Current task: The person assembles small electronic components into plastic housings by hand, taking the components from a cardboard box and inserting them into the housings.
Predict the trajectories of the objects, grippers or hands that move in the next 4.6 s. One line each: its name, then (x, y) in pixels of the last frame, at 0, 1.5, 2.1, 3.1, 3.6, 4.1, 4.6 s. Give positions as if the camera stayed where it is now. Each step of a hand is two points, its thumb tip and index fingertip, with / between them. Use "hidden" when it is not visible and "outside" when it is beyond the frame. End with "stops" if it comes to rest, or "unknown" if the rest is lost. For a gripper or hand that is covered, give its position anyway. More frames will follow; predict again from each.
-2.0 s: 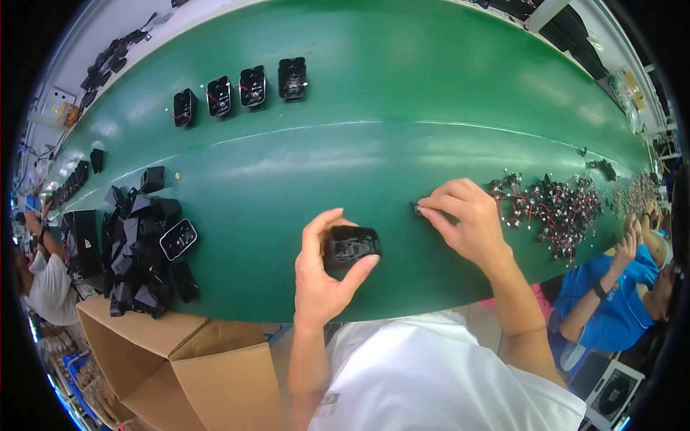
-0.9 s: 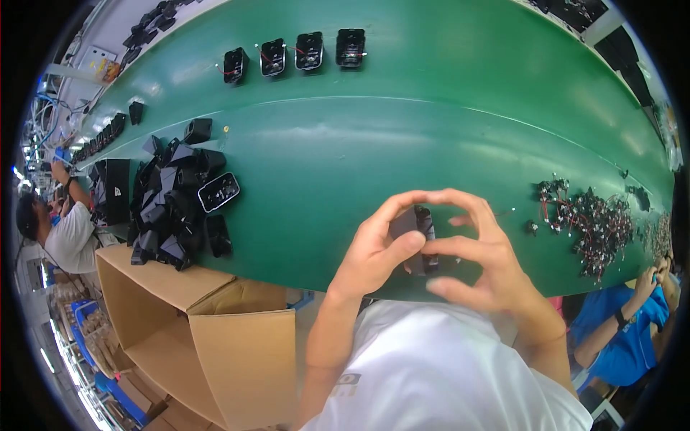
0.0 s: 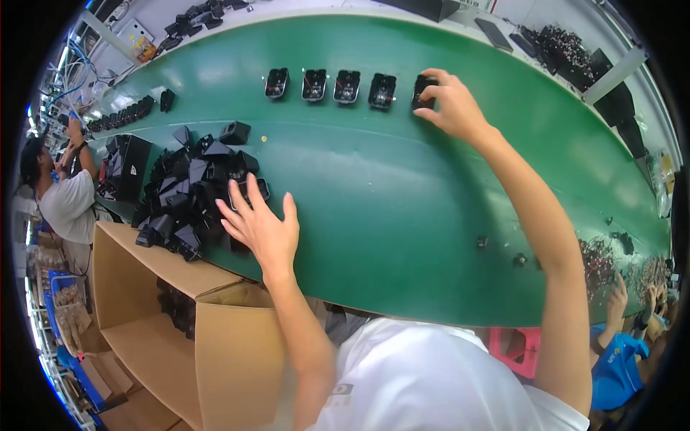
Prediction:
black plastic housing: (425, 94) (388, 98) stops
black plastic housing: (250, 193) (421, 251) (427, 254) (429, 262) (432, 260) (432, 238) (406, 236)
small wired component: (482, 242) (459, 249) (431, 278) (426, 279) (445, 282) hidden hidden
left hand: (284, 199)/(251, 177) (427, 277)/(417, 221) (435, 283)/(421, 221) (436, 295)/(424, 223) (443, 286)/(437, 226) (426, 284)/(395, 219) (416, 252)/(402, 208)
right hand: (422, 115)/(428, 105) (464, 249)/(466, 242) (436, 278)/(443, 271) (440, 283)/(439, 276) (448, 304)/(445, 277) (466, 237)/(445, 243) (439, 216)/(410, 228)

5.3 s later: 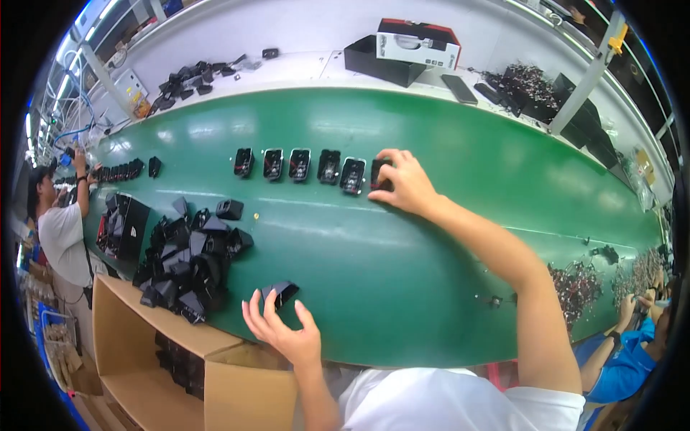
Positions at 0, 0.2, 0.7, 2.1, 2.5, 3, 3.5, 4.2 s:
black plastic housing: (382, 176) (363, 188) (370, 188) (360, 184) stops
black plastic housing: (279, 294) (281, 305) (286, 299) (373, 297) (386, 307) (399, 308) (431, 321) (420, 313)
small wired component: hidden hidden hidden (475, 270) (429, 268) (450, 272) (440, 287) (437, 299)
left hand: (294, 307)/(272, 294) (294, 307)/(263, 292) (301, 303)/(270, 286) (380, 307)/(357, 270) (394, 317)/(371, 281) (407, 320)/(386, 282) (434, 337)/(434, 298) (425, 334)/(405, 289)
right hand: (374, 199)/(385, 187) (363, 211)/(368, 197) (368, 212)/(371, 193) (483, 278)/(484, 267) (459, 273)/(459, 269) (467, 267)/(471, 266) (457, 274)/(460, 269) (446, 301)/(446, 296)

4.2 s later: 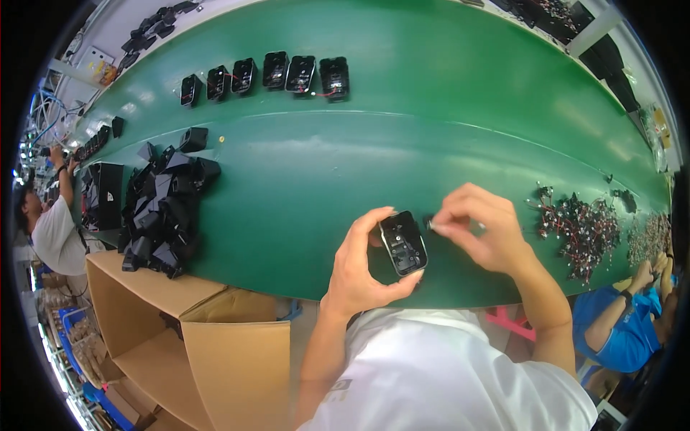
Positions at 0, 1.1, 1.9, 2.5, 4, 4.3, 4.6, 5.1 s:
black plastic housing: (403, 242) (393, 243) (358, 60) (330, 59) stops
black plastic housing: (206, 170) (206, 170) (201, 173) (260, 166) (410, 231) (402, 238) (409, 239) (409, 239)
small wired component: hidden (415, 287) (415, 287) (409, 275) (436, 225) (439, 248) (417, 252) (415, 253)
left hand: (414, 268)/(387, 207) (448, 267)/(410, 207) (239, 161)/(194, 162) (276, 165)/(251, 163) (423, 258)/(403, 191) (414, 261)/(400, 205) (429, 262)/(412, 204) (427, 260)/(411, 201)
right hand: (442, 227)/(442, 220) (451, 244)/(434, 248) (379, 81)/(382, 68) (426, 283)/(406, 265) (442, 238)/(445, 225) (439, 254)/(444, 243) (417, 263)/(422, 253) (415, 261)/(419, 249)

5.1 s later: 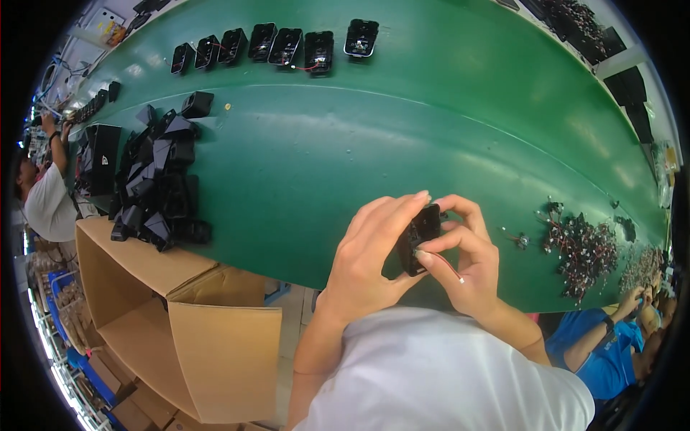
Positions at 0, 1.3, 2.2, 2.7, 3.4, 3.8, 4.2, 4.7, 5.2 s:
black plastic housing: (420, 238) (421, 50) (373, 41) stops
black plastic housing: (197, 105) hidden (313, 132) (362, 227) (354, 223) (363, 197) (368, 180) (430, 58) (428, 53)
small wired component: (438, 209) (438, 209) (442, 205) (374, 238) (369, 235) (375, 215) hidden hidden hidden
left hand: (429, 259)/(423, 196) (207, 98)/(216, 70) (312, 162)/(321, 113) (331, 225)/(375, 180) (335, 210)/(372, 177) (338, 173)/(380, 157) (351, 157)/(334, 174) (207, 130)/(182, 107) (241, 138)/(227, 119)
right hand: (417, 258)/(423, 247) (409, 74)/(415, 64) (437, 218)/(439, 204) (377, 242)/(389, 231) (389, 235)/(395, 232) (387, 256)/(382, 226) (393, 221)/(388, 199) (422, 81)/(433, 64) (530, 249)/(535, 223)

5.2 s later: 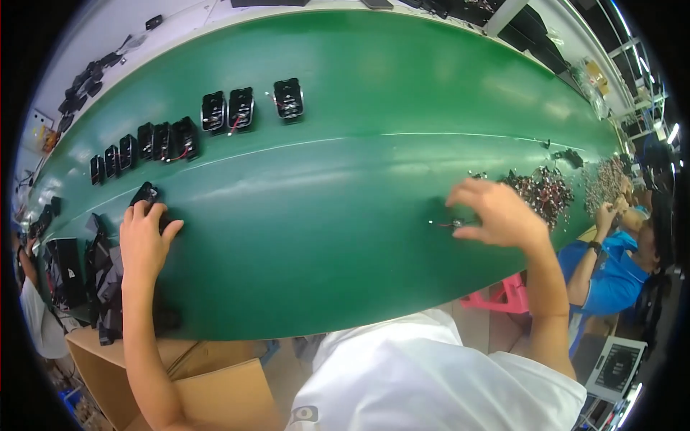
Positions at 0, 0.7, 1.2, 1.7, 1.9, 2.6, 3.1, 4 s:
black plastic housing: (160, 221) (276, 271) (288, 271) (283, 261) (279, 253) (291, 253) (286, 248) (301, 251)
black plastic housing: (144, 197) (169, 199) stops
small wired component: (456, 224) (347, 259) (292, 271) (291, 242) (283, 254) (292, 244) (286, 246) hidden
left hand: (171, 226)/(156, 213) (273, 240)/(282, 245) (299, 311)/(303, 226) (323, 310)/(284, 213) (322, 295)/(272, 207) (329, 295)/(287, 205) (299, 290)/(291, 199) (266, 199)/(299, 193)
right hand: (458, 230)/(453, 203) (366, 252)/(361, 249) (319, 259)/(309, 261) (310, 240)/(308, 238) (305, 247)/(301, 250) (304, 245)/(307, 249) (328, 252)/(311, 217) (336, 287)/(338, 262)

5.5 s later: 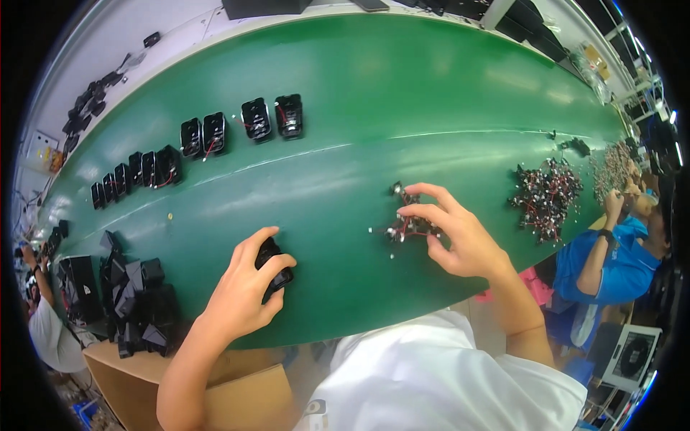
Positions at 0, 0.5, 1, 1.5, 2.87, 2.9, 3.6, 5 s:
black plastic housing: (273, 266) (282, 262) (289, 265) (299, 257) (318, 259) (319, 261) (329, 257) (313, 103)
bunch of wired components: (411, 219) (415, 211) (411, 218) (355, 210) (380, 201) stops
left hand: (275, 293)/(288, 265) (281, 290)/(295, 252) (287, 288)/(299, 239) (305, 285)/(302, 221) (331, 301)/(313, 217) (330, 300)/(314, 216) (344, 282)/(319, 227) (195, 286)/(169, 269)
right hand: (432, 236)/(409, 214) (443, 211)/(433, 198) (400, 191)/(385, 183) (375, 198)/(360, 191) (339, 274)/(336, 267) (339, 273)/(336, 265) (351, 271)/(323, 259) (399, 197)/(389, 171)

